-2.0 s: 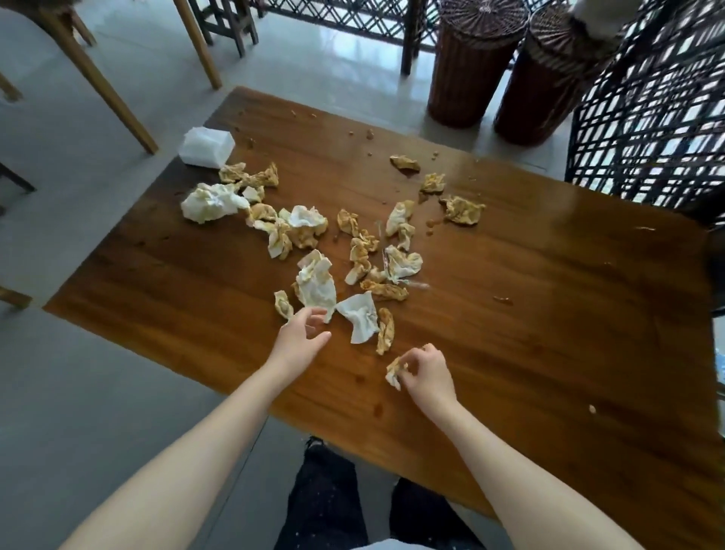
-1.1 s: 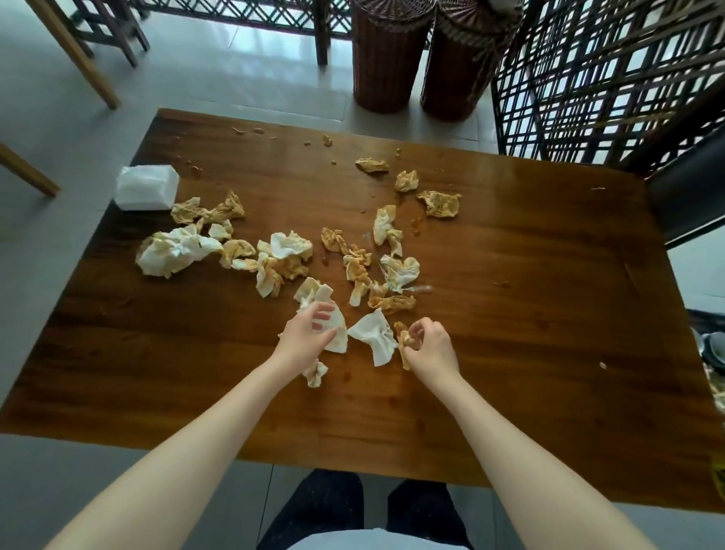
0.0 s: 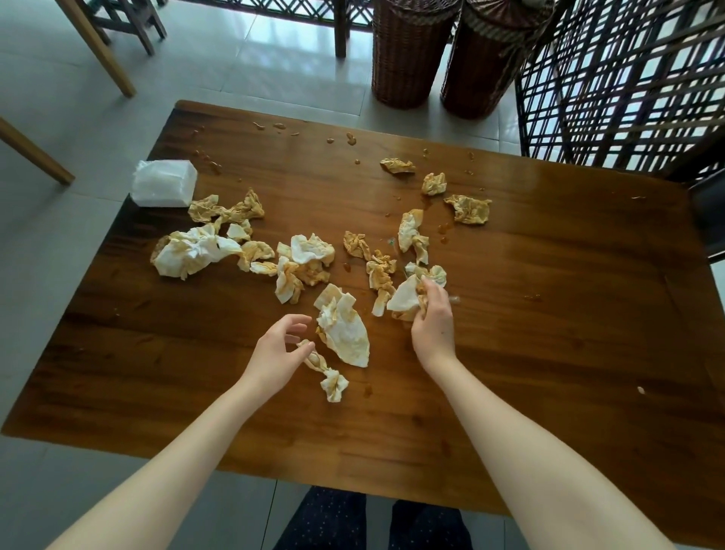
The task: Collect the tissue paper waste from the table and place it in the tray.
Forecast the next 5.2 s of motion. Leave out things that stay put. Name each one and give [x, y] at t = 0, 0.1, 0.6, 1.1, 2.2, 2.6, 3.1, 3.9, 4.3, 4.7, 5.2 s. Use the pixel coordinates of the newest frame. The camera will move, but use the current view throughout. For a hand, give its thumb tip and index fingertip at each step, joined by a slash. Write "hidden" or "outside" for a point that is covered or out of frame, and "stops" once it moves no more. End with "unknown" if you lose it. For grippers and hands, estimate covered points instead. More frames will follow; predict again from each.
white tissue bunch with stained scraps: [407, 297] [405, 291] [401, 301] [418, 320] [591, 408] [574, 385] [549, 342] [509, 298] [501, 312] [583, 340] outside
crumpled cream stained tissue wad: [432, 274] [432, 274] [416, 282] [471, 288] [471, 288] [471, 288] [480, 295] [420, 241] [438, 247] [534, 297] outside
left hand: [314, 340]/[310, 317] [307, 340]/[301, 316] [307, 342]/[302, 317] [343, 338]/[342, 314] [505, 379]/[505, 353] [495, 332]/[487, 302] [470, 299]/[478, 288] [407, 247]/[417, 226] [422, 253]/[433, 229] [514, 305]/[540, 276] outside
right hand: [421, 310]/[424, 274] [407, 305]/[420, 264] [407, 312]/[407, 285] [427, 332]/[428, 309] [609, 426]/[610, 407] [590, 400]/[590, 384] [561, 350]/[559, 332] [517, 299]/[516, 285] [510, 314]/[507, 300] [594, 347]/[601, 331] outside

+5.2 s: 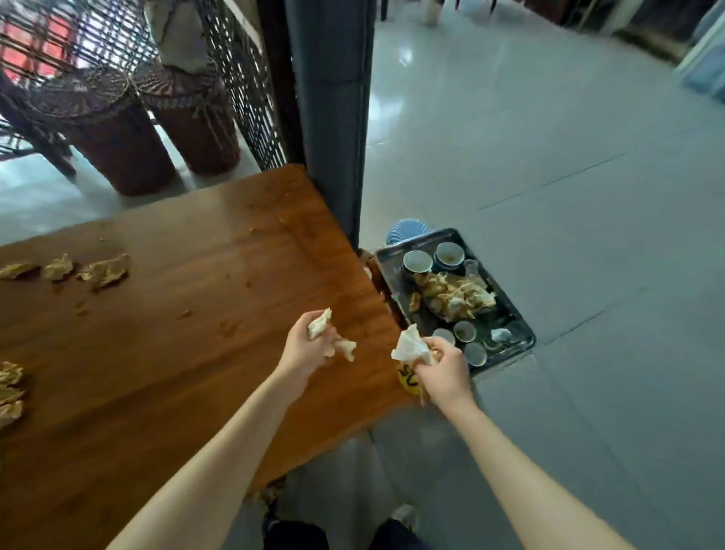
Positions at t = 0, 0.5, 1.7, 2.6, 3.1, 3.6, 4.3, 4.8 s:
white tissue bunch with stained scraps: [413, 348] [513, 360] [494, 289] [472, 290] [472, 290] [472, 290] hidden hidden
crumpled cream stained tissue wad: [331, 336] [446, 318] [467, 261] [477, 273] hidden hidden hidden hidden
left hand: [334, 328]/[330, 314] [457, 313]/[448, 314] [476, 266]/[461, 252] [484, 281]/[443, 263] [452, 290]/[411, 270] [404, 384]/[367, 367] outside outside
right hand: [410, 360]/[412, 348] [517, 372]/[528, 360] [508, 283]/[503, 272] [504, 280]/[496, 263] [491, 271]/[479, 255] [459, 324]/[442, 299] [290, 499]/[266, 476] [85, 540]/[59, 519]

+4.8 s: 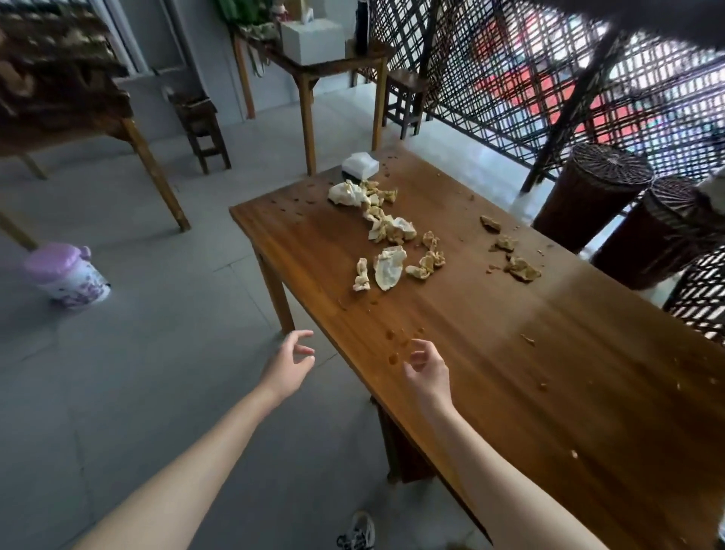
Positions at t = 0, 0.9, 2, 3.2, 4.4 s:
large white stained tissue: [389, 268] [391, 257] [392, 275] [489, 286] [533, 317]
brown soaked tissue wad: [522, 270] [522, 270] [522, 270] [522, 270] [528, 254]
left hand: [310, 355]/[311, 333] [305, 230]/[313, 219] [317, 226]/[324, 220] [450, 237]/[459, 231] [522, 249]/[527, 250]
right hand: [404, 362]/[410, 341] [356, 257]/[380, 248] [370, 276]/[376, 259] [476, 274]/[486, 264] [526, 302]/[534, 295]

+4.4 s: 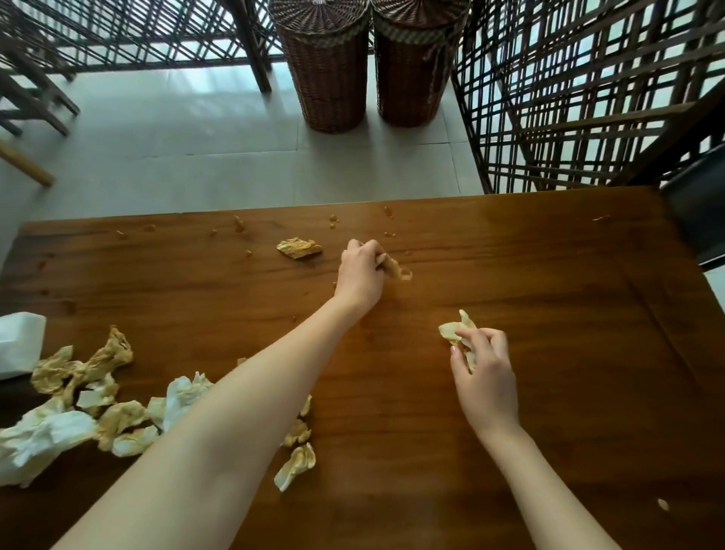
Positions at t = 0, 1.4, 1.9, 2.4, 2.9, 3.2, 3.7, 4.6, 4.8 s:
large white stained tissue: [460, 335] outside outside outside outside outside outside outside outside
brown soaked tissue wad: [389, 265] [359, 522] outside outside outside outside outside outside outside
left hand: [374, 264]/[382, 261] outside/[350, 518] outside outside outside outside outside outside outside
right hand: [453, 350]/[453, 331] outside outside outside outside outside outside outside outside

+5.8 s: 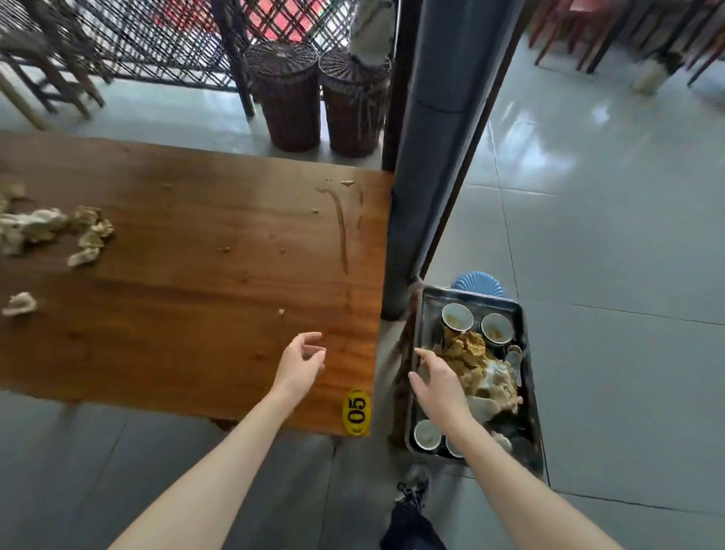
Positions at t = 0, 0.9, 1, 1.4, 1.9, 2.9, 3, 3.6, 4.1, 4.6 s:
small white crumpled tissue wad: [19, 304] [19, 304] [19, 304] [19, 304] [10, 308] [76, 248] [72, 245] [95, 237] [91, 253] [93, 275]
left hand: [320, 352]/[321, 338] outside outside outside outside outside outside outside outside outside
right hand: [410, 372]/[415, 349] [54, 373]/[53, 339] [25, 364]/[22, 332] outside [9, 306]/[8, 305] [72, 262]/[85, 225] [71, 257]/[78, 222] [89, 232]/[96, 232] [62, 264]/[98, 240] [81, 279]/[96, 267]

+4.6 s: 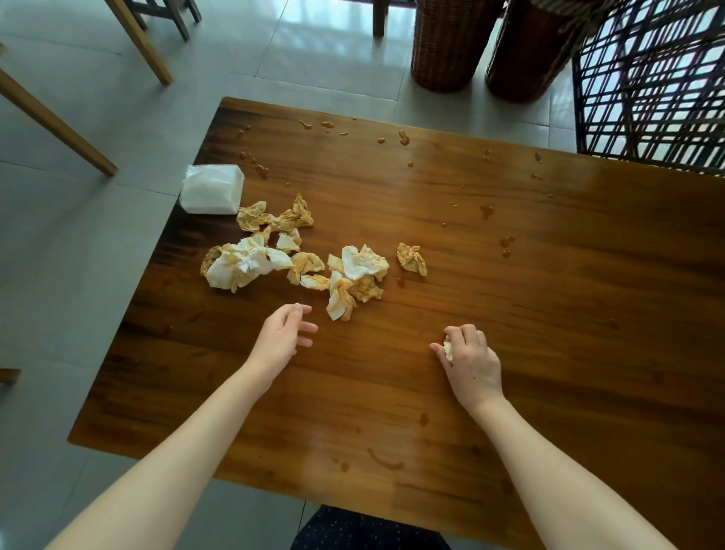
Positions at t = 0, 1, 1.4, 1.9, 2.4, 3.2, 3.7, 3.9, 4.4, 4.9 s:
small white crumpled tissue wad: [449, 348] [500, 309] [501, 313] [513, 392] [616, 543] outside outside outside outside outside
white and brown tissue clump: [357, 276] [362, 280] [358, 286] [363, 313] [465, 384] outside outside outside outside outside
left hand: [299, 302]/[312, 304] [349, 297]/[374, 262] [353, 290]/[365, 272] [362, 321]/[364, 296] [459, 393]/[475, 363] outside outside outside outside outside
right hand: [436, 353]/[451, 337] [484, 293]/[488, 299] [485, 297]/[488, 304] [495, 370]/[497, 373] [602, 514]/[613, 498] outside outside outside outside outside

